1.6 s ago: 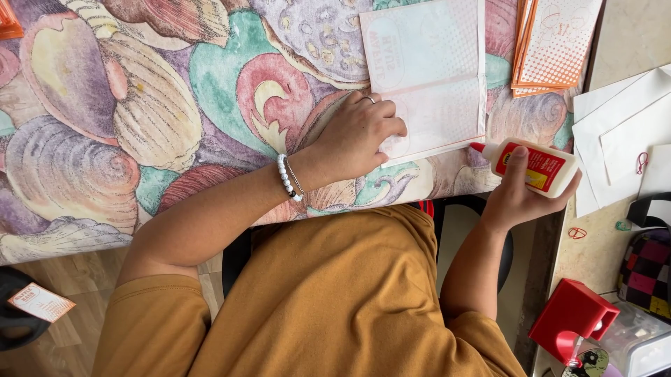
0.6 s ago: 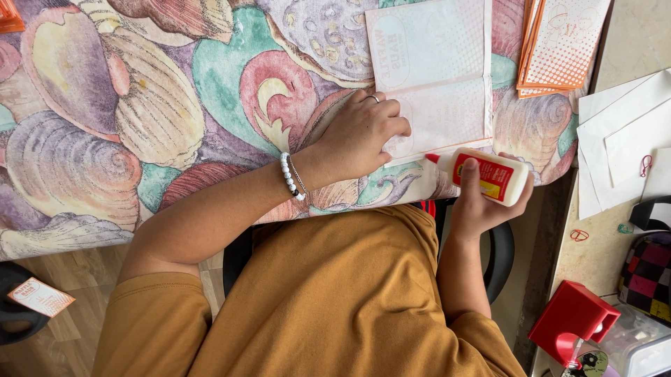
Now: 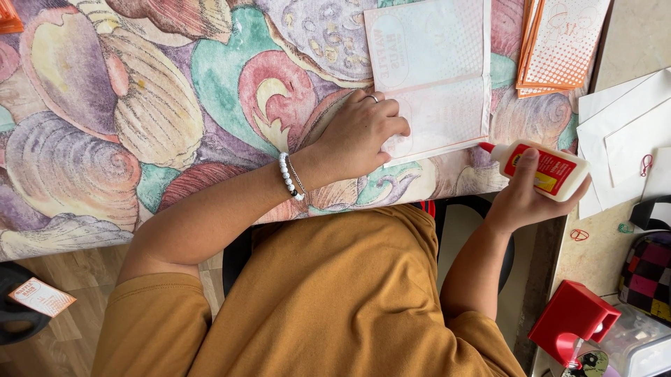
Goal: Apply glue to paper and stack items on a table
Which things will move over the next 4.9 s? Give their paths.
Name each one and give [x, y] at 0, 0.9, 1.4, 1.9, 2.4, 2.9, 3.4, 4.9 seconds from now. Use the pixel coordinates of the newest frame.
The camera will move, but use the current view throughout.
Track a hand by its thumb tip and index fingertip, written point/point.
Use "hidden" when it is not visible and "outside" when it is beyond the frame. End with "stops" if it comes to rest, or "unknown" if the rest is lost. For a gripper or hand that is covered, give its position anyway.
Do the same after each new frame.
white glue bottle with red tip: [542, 170] [619, 224] [580, 240] [600, 249] stops
long Waffle Haus paper sleeve: [432, 80] [421, 80] [382, 82] [397, 95] [402, 103] [405, 105] [391, 165] [471, 211]
left hand: [388, 156]/[404, 137] [388, 111]/[373, 61] [345, 94]/outside [348, 82]/outside [357, 85]/[367, 41] [363, 85]/[365, 22] [363, 112]/[372, 120] [447, 189]/[438, 175]
right hand: [535, 155]/[587, 177] [629, 211]/[628, 212] [592, 226]/[618, 251] [659, 223]/outside [522, 112]/[559, 89] [446, 78]/[449, 50] [493, 180]/[519, 142] [512, 191]/[648, 161]

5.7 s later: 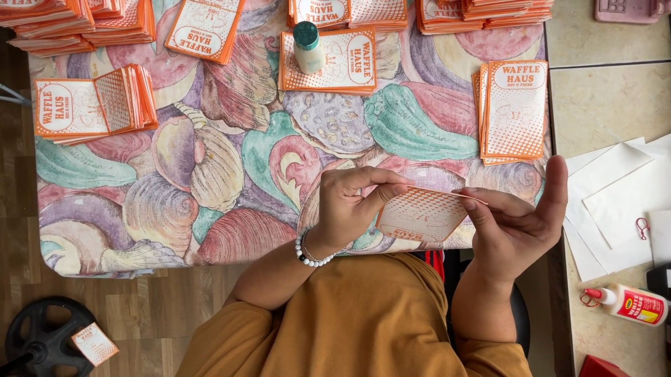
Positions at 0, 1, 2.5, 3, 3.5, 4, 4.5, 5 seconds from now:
long Waffle Haus paper sleeve: [421, 214] [411, 215] [432, 195] [432, 194] [429, 193] [424, 191] [423, 179] [402, 189]
left hand: [404, 187]/[403, 182] [394, 188]/[390, 186] [369, 170]/[372, 162] [370, 171]/[371, 166] [369, 170]/[369, 167] [363, 170]/[362, 164] [368, 174]/[370, 169] [366, 169]/[367, 168]
right hand: [467, 198]/[564, 165] [449, 192]/[539, 150] [483, 193]/[540, 159] [489, 186]/[551, 160] [489, 187]/[550, 158] [492, 189]/[554, 158] [491, 203]/[547, 168] [438, 178]/[446, 181]

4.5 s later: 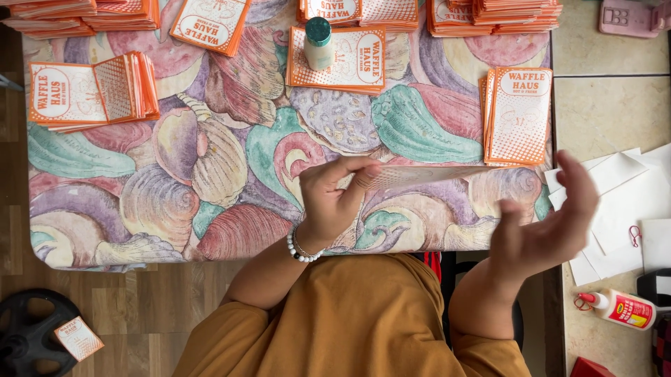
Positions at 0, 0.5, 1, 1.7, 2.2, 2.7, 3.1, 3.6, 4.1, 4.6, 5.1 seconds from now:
long Waffle Haus paper sleeve: [430, 176] [407, 186] [413, 179] [443, 171] [525, 102] [532, 106] [540, 105] [534, 112] [533, 98] [494, 79] [495, 63]
stack of long Waffle Haus sleeves: [517, 116] [517, 116] [517, 116] [517, 116] [517, 116] [535, 108] [552, 98] [550, 104] [541, 92] [496, 78] [494, 62]
left hand: [375, 169]/[376, 165] [373, 165]/[373, 163] [358, 152]/[358, 151] [382, 161]/[385, 169] [485, 111]/[459, 105] [496, 117]/[498, 102] [502, 119]/[508, 82] [496, 124]/[505, 103] [486, 120]/[490, 110] [390, 93]/[382, 60] [409, 95]/[393, 66]
right hand: [497, 202]/[553, 168] [442, 176]/[449, 179] [474, 176]/[514, 148] [450, 204]/[471, 167] [529, 118]/[581, 90] [524, 124]/[573, 99] [513, 133]/[567, 92] [512, 139]/[547, 102] [505, 136]/[527, 103] [509, 107]/[517, 79] [516, 94]/[511, 54]

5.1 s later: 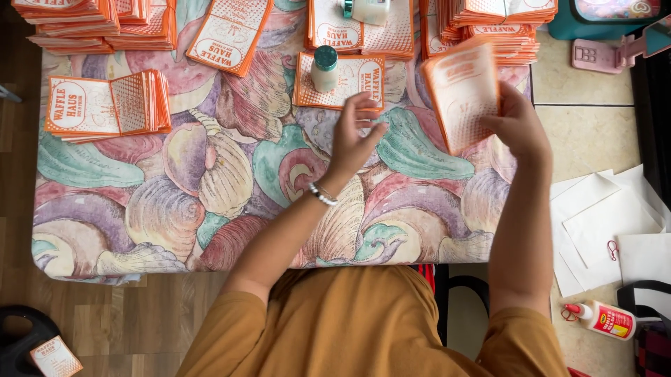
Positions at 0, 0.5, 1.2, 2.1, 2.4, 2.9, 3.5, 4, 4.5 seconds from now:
long Waffle Haus paper sleeve: [464, 96] [495, 107] [461, 95] stops
stack of long Waffle Haus sleeves: [462, 96] [497, 105] [462, 96] stops
small white bottle with green cap: [325, 69] [325, 69] [325, 69] [313, 52] [313, 63] [324, 56] [341, 69] stops
short Waffle Haus paper sleeve: [339, 82] [339, 82] [339, 82] [357, 93] [358, 122] [350, 133] [361, 191] [379, 244] [379, 244]
short Waffle Haus paper sleeve: hidden hidden hidden hidden [362, 94] [353, 113] [354, 165] [356, 208] [356, 208]
short Waffle Haus paper sleeve: hidden hidden hidden hidden hidden [359, 98] [363, 128] [361, 135] [385, 189]
left hand: [387, 123]/[373, 96] [451, 106]/[453, 104] [436, 125]/[447, 76] [335, 61]/[309, 41] [330, 64]/[308, 52] [341, 70]/[322, 46] [360, 81]/[343, 54] stops
right hand: [484, 124]/[479, 89] [474, 139]/[487, 117] [493, 109]/[506, 92] [363, 123]/[361, 111] [360, 154]/[368, 132] [340, 125]/[353, 89] [361, 185]/[366, 151] [370, 156]/[367, 130] [396, 200]/[389, 191]

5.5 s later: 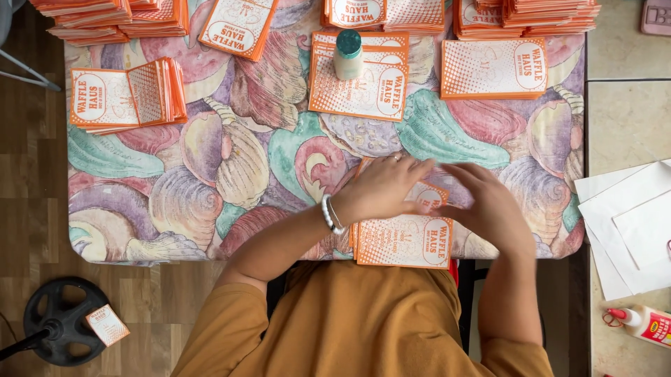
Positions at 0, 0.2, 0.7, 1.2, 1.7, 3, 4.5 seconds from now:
short Waffle Haus paper sleeve: [404, 241] [409, 237] [444, 217] [402, 181] [431, 169] [419, 169] [419, 169]
short Waffle Haus paper sleeve: hidden hidden hidden [374, 188] [401, 166] [382, 156] [382, 156]
short Waffle Haus paper sleeve: [404, 196] [397, 214] [382, 205] [364, 195] [361, 193] [355, 209] [337, 207]
short Waffle Haus paper sleeve: hidden hidden hidden hidden [346, 186] [352, 204] [336, 207]
left hand: [421, 211]/[429, 161] [398, 234]/[408, 190] [415, 213]/[408, 202] [373, 189]/[361, 171] [345, 192]/[329, 164] [339, 223]/[330, 163] [314, 197]/[317, 195]
right hand: [433, 220]/[441, 174] [457, 278]/[465, 273] [448, 244]/[473, 221] [396, 186]/[413, 170] [425, 172]/[439, 165] [392, 194]/[429, 140] [357, 189]/[357, 185]

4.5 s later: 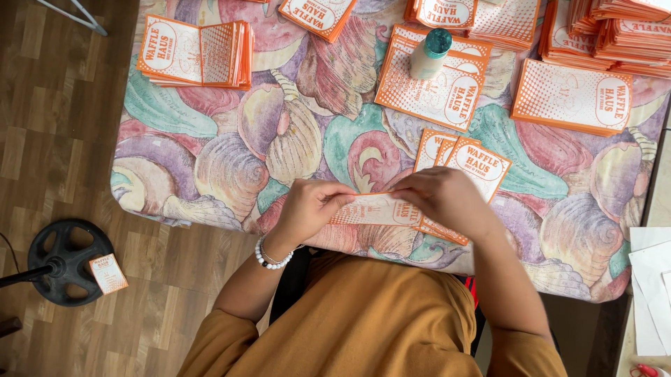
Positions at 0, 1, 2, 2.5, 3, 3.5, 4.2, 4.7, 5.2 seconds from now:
small white bottle with green cap: [430, 54] [430, 54] [430, 54] [430, 54] [430, 54] [430, 54] [430, 54] [427, 30] [431, 28]
short Waffle Haus paper sleeve: [467, 188] [462, 190] [473, 192] [478, 201] [505, 200] [511, 205] [496, 204] [501, 191] [501, 191]
short Waffle Haus paper sleeve: [435, 168] [435, 176] [446, 189] [445, 190] [445, 190] [443, 192] [449, 179] stops
short Waffle Haus paper sleeve: [372, 209] [326, 166] [386, 184] [377, 181] [377, 181] [378, 184] [375, 181] [382, 168] [382, 168]
short Waffle Haus paper sleeve: [372, 209] [329, 166] [316, 169] [319, 169] [324, 165] [332, 165] [333, 153] stops
short Waffle Haus paper sleeve: [428, 96] [428, 96] [428, 96] [428, 96] [428, 96] [428, 96] [428, 96] [430, 71] [457, 102]
left hand: [352, 195]/[355, 194] [345, 198]/[320, 160] [368, 219]/[379, 188] [316, 184]/[315, 150] [331, 191]/[335, 151] [355, 211]/[368, 176] [385, 223]/[402, 190] [437, 53]/[423, 11] [439, 50]/[426, 26]
right hand: [397, 196]/[397, 192] [400, 196]/[415, 160] [417, 230]/[435, 188] [453, 234]/[483, 188] [457, 238]/[489, 189] [401, 235]/[419, 187] [466, 212]/[499, 187] [416, 101]/[421, 91] [462, 135]/[463, 133]

